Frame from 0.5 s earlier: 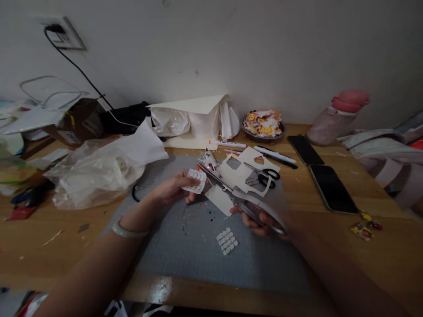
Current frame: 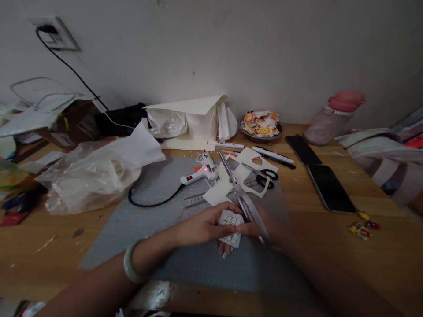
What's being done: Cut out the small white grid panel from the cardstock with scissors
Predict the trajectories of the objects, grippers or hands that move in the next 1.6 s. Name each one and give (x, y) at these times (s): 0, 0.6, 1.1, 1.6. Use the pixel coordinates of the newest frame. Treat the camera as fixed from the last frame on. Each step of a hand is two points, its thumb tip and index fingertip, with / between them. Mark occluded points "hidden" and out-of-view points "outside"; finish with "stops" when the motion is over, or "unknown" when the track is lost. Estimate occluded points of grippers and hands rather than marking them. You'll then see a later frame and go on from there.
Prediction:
large grey-handled scissors: (241, 197) (245, 195) (254, 181) (262, 188)
left hand: (242, 231)/(242, 219) (241, 228)/(235, 233) (242, 228)/(231, 235) (240, 225)/(231, 229)

